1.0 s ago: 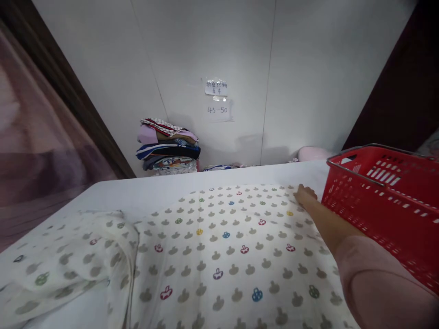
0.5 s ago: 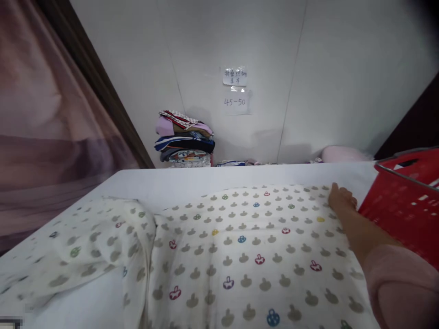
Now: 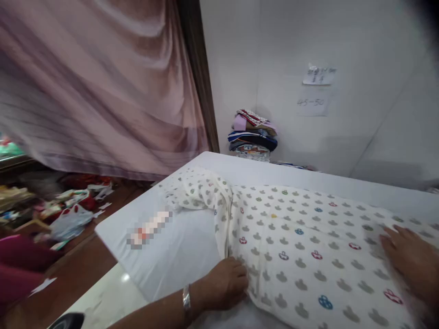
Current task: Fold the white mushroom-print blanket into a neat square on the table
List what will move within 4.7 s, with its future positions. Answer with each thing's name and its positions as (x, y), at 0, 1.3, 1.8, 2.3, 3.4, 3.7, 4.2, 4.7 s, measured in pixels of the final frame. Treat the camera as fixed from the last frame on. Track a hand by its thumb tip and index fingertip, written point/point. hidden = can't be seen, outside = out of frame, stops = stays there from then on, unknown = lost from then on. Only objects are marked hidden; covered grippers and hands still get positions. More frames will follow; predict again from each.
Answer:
white mushroom-print blanket: (295, 247) (277, 231) (261, 240) (239, 250) (209, 264) (201, 263) (219, 254) (243, 253)
left hand: (246, 293)/(241, 293) (220, 178)/(212, 178) (172, 191)/(172, 184) (138, 246)/(141, 235) (134, 255)/(144, 252) (126, 259)/(139, 252) (134, 283)/(145, 273) unknown
right hand: (376, 237)/(369, 230) (243, 285)/(231, 266) unknown

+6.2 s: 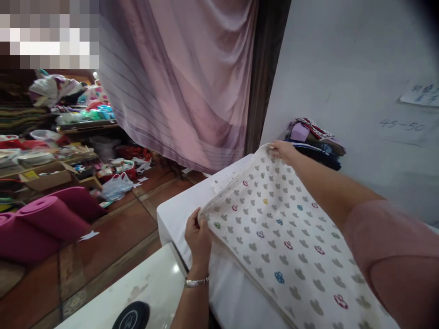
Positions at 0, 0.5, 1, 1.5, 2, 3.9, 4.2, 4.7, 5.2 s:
white mushroom-print blanket: (302, 247) (279, 237) (325, 252) (363, 287) hidden (336, 259) (334, 258) (334, 258) (319, 249)
left hand: (202, 215)/(200, 209) (213, 217)/(207, 210) (210, 213)/(202, 206) (197, 204)/(192, 196) unknown

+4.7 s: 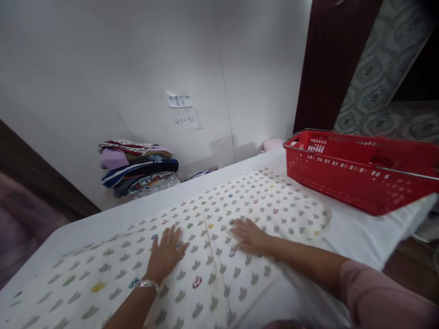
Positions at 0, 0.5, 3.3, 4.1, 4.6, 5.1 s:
white mushroom-print blanket: (206, 251) (197, 255) (217, 261) (200, 259) (208, 261) (243, 246)
left hand: (185, 246)/(182, 232) (255, 301)/(258, 278) outside outside outside (86, 266)/(87, 263)
right hand: (238, 249)/(231, 230) (325, 208)/(323, 201) (250, 282)/(233, 263) (229, 285)/(215, 267) (224, 294)/(212, 271) (214, 280)/(209, 259)

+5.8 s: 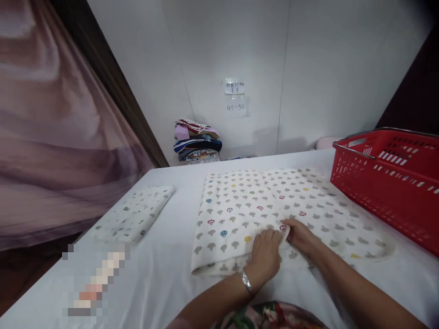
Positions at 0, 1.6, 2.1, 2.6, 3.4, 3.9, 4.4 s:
white mushroom-print blanket: (271, 210) (276, 206) (274, 208) (275, 206) (275, 210) (255, 226) (255, 162)
left hand: (275, 250)/(280, 233) (247, 252)/(253, 246) (245, 263)/(256, 252) (264, 257)/(270, 252) (214, 255)/(217, 237) unknown

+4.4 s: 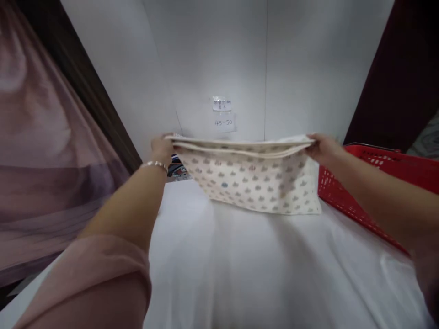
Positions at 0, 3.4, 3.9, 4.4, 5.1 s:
white mushroom-print blanket: (247, 178) (216, 224) (217, 224) (218, 224) (220, 228)
left hand: (172, 137)/(174, 134) (277, 251)/(274, 245) (273, 249)/(273, 250) (272, 246)/(273, 253) (261, 230)/(256, 232)
right hand: (309, 127)/(311, 125) (262, 192)/(266, 193) (268, 185)/(272, 189) (273, 186)/(275, 189) (273, 189)/(275, 191)

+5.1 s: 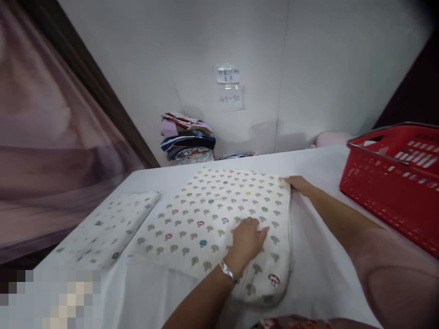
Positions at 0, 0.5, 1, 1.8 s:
left hand: (265, 228)/(259, 228) (216, 199)/(213, 198) (234, 174)/(236, 173) (236, 176)/(238, 173)

